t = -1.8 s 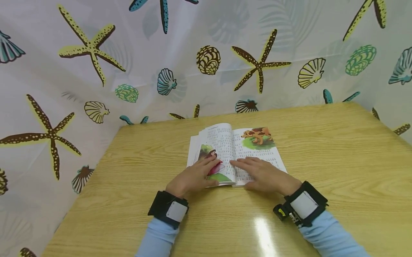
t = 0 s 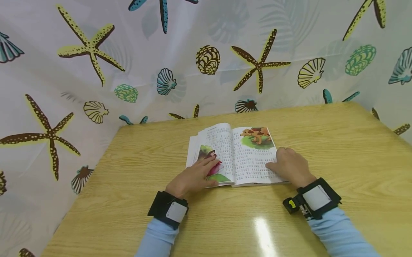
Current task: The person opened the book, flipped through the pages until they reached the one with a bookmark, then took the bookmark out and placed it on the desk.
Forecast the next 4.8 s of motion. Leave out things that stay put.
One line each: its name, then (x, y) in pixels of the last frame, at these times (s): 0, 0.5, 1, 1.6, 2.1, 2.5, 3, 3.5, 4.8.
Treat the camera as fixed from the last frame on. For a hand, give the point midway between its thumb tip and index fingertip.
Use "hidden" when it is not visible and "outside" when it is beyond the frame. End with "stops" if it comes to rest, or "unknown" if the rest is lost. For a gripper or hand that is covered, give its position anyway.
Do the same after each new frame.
right hand: (270, 162) (273, 158) (276, 150) (275, 147) (273, 148) (269, 144) (233, 171) (234, 175) (241, 171)

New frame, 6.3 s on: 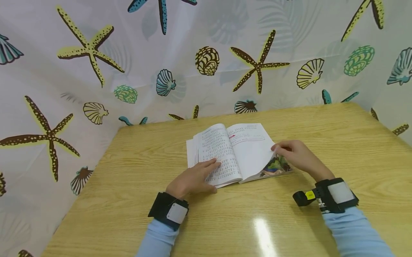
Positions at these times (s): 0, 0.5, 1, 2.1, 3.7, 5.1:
brown bookmark with red tassel: hidden hidden (245, 152) (245, 152) (244, 151) (304, 147)
right hand: (271, 149) (276, 148) (247, 143) (233, 174) (253, 159) (264, 167)

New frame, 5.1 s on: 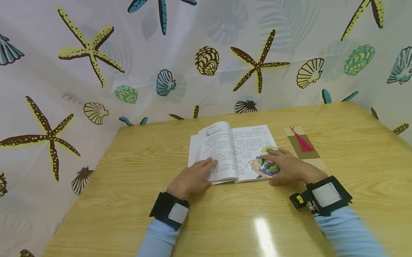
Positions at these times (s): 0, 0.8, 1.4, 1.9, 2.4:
illustrated children's book: (234, 153) (233, 153) (234, 152) (254, 149) (255, 150)

